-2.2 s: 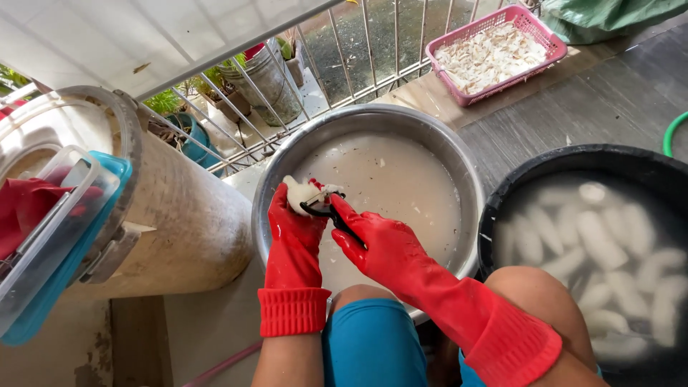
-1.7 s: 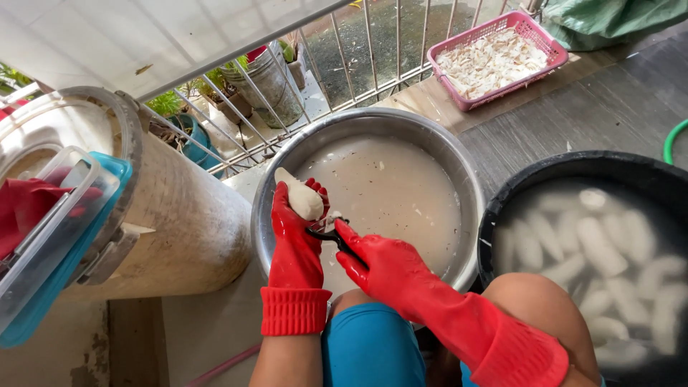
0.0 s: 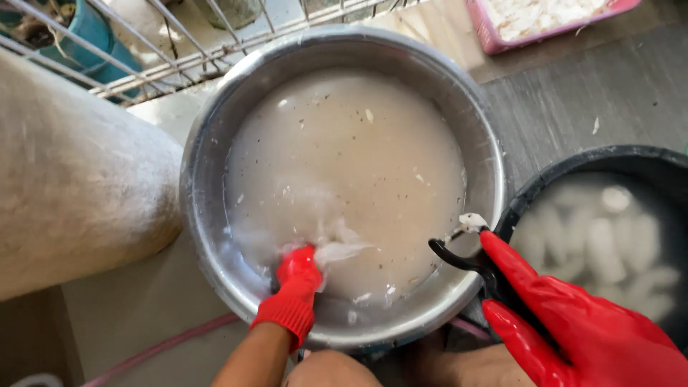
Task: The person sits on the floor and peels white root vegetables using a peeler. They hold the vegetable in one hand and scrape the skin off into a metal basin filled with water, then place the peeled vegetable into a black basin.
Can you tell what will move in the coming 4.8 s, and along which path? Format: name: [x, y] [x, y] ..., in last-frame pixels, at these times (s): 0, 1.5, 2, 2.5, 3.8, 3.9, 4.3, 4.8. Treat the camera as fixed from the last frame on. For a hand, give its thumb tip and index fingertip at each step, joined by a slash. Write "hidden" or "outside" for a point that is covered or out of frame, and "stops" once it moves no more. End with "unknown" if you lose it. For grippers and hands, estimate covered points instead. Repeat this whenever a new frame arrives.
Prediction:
black Y-shaped peeler: [484, 264] [361, 301] [354, 308] [375, 277] [350, 323] [347, 338] [381, 286] [379, 327]
long tapered white root vegetable: hidden [331, 257] [325, 236] [328, 241] [321, 226] [315, 227] [322, 230] [316, 288]
left hand: [312, 266]/[314, 262] [373, 329]/[318, 253] [336, 287]/[292, 241] [336, 280]/[296, 245] [336, 283]/[286, 235] [323, 286]/[274, 235] [322, 283]/[283, 233] [363, 385]/[303, 250]
right hand: [503, 316]/[490, 233] [362, 351]/[372, 261] [348, 362]/[356, 274] [374, 340]/[378, 256] outside/[351, 279] outside/[353, 295] [352, 365]/[361, 277] outside/[371, 283]

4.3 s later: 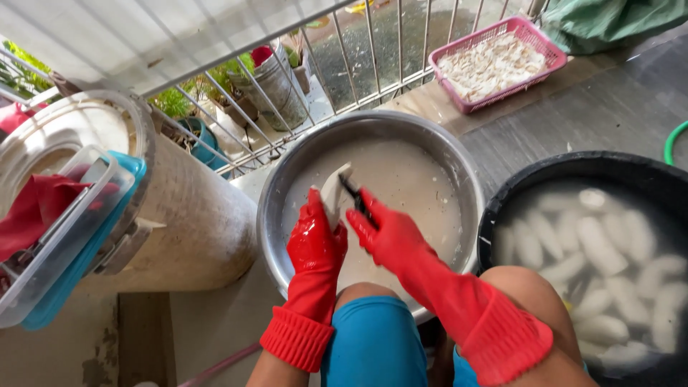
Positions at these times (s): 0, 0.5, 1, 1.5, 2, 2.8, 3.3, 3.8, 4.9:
black Y-shaped peeler: [356, 198] [351, 204] [336, 228] [342, 231] [338, 225] [423, 206] [409, 199] [370, 225] [355, 224]
long tapered white root vegetable: [333, 193] [328, 206] [303, 198] [294, 204] [298, 205] [336, 219] [359, 228] [354, 221] [325, 195]
left hand: [337, 227]/[314, 194] [352, 241]/[324, 200] [300, 196]/[320, 199] [305, 195]/[302, 199] [311, 196]/[305, 194] [369, 284]/[356, 273] [351, 213]/[373, 210] [340, 207]/[361, 208] [309, 182]/[325, 186]
right hand: [343, 227]/[351, 204] [346, 228]/[349, 193] [341, 254]/[338, 225] [345, 257]/[346, 237] [341, 248]/[343, 225] [428, 232]/[427, 191] [413, 221]/[411, 183] [373, 250]/[370, 218] [358, 250]/[355, 221]

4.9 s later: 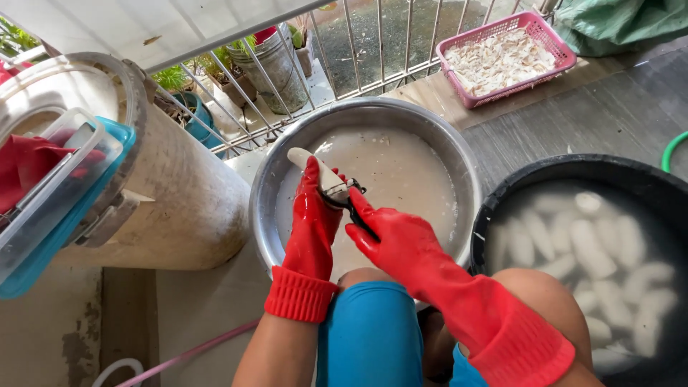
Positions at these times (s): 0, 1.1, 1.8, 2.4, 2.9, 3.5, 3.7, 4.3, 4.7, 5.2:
black Y-shaped peeler: [350, 205] [352, 228] [348, 220] [363, 185] [358, 210] [422, 187] [422, 193] [404, 179] [389, 183] [364, 184]
long tapered white root vegetable: [321, 174] [316, 187] [322, 182] [344, 209] [338, 191] [339, 216] [344, 218] [360, 223] [356, 212] [351, 203]
left hand: [306, 160]/[322, 165] [304, 168]/[302, 170] [318, 167]/[311, 163] [363, 223]/[337, 173] [364, 220]/[333, 159] [347, 228]/[336, 210] [344, 269]/[331, 248] [356, 211]/[376, 211] [349, 199]/[374, 195] [357, 202]/[367, 198]
right hand: [352, 232]/[351, 202] [357, 246]/[352, 213] [352, 244]/[348, 221] [362, 210]/[364, 177] [361, 230]/[357, 196] [427, 208]/[425, 176] [425, 218]/[423, 179] [410, 202]/[409, 165] [393, 203]/[391, 166] [365, 208]/[366, 176]

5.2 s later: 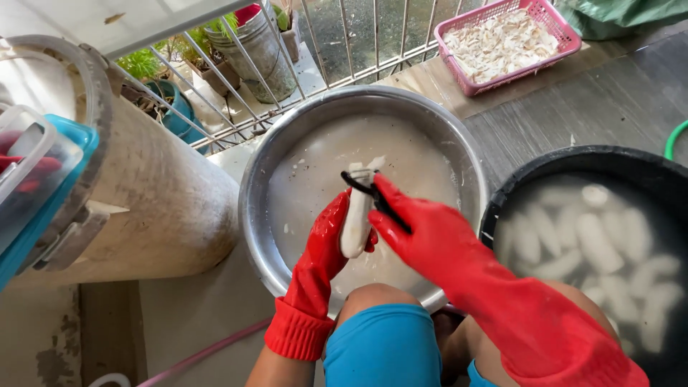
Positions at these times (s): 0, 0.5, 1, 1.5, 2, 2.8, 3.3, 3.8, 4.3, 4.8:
black Y-shaped peeler: [374, 193] [353, 224] [358, 220] [350, 205] [350, 231] [419, 187] [424, 181] [427, 189] [406, 192] [413, 191]
long tapered white root vegetable: [357, 212] [330, 181] [320, 182] [317, 185] [302, 177] [369, 274] [359, 214] [344, 257] [352, 263] [337, 237]
left hand: [364, 212]/[374, 206] [319, 167]/[319, 167] [306, 174]/[314, 171] [299, 172]/[316, 170] [288, 159]/[302, 156] [368, 281]/[364, 267] [359, 206]/[378, 201] [351, 249]/[344, 249] [358, 268]/[350, 268] [333, 214]/[354, 214]
right hand: [377, 222]/[376, 183] [361, 250]/[357, 216] [365, 249]/[359, 213] [358, 236]/[355, 187] [359, 251]/[352, 203] [429, 224]/[424, 168] [436, 213]/[431, 163] [438, 221]/[432, 167] [419, 226]/[411, 173] [426, 225]/[417, 171]

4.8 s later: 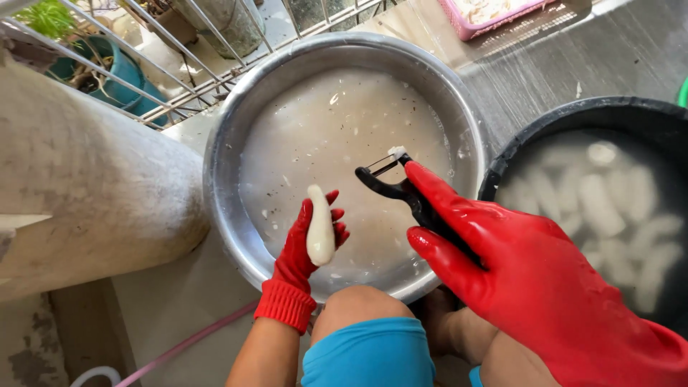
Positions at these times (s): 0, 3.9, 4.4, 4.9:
black Y-shaped peeler: [406, 191] hidden hidden [488, 163]
left hand: [312, 201]/[337, 197] [338, 133]/[342, 125] [329, 185]/[328, 173] [331, 168]/[342, 160]

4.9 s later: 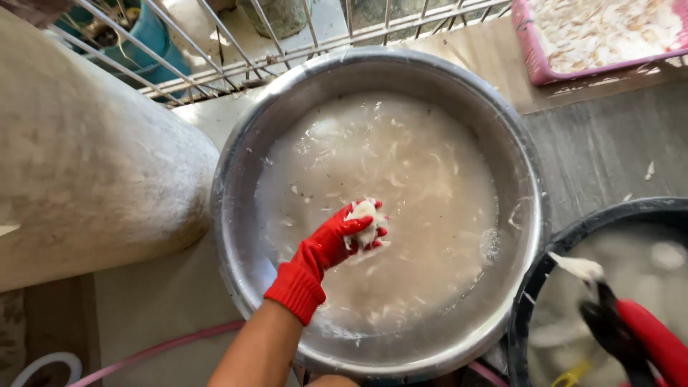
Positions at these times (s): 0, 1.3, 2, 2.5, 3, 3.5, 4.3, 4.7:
black Y-shaped peeler: [604, 314] [384, 338] [380, 337] [359, 373] [411, 347] [405, 350] [487, 329] [477, 332]
short white root vegetable chunk with peelings: [364, 223] [346, 247] [329, 232] [343, 226] [327, 235] [355, 242] [379, 318] [359, 305]
left hand: [367, 217]/[379, 206] [309, 229]/[330, 216] [288, 212]/[317, 211] [306, 201]/[345, 207] [288, 208]/[328, 208] [340, 222]/[353, 219] [389, 353]/[382, 246] [386, 291]/[370, 224]
right hand: [566, 369]/[572, 281] outside/[387, 309] outside/[382, 311] outside/[371, 332] outside/[416, 324] outside/[420, 312] outside/[486, 304] outside/[486, 307]

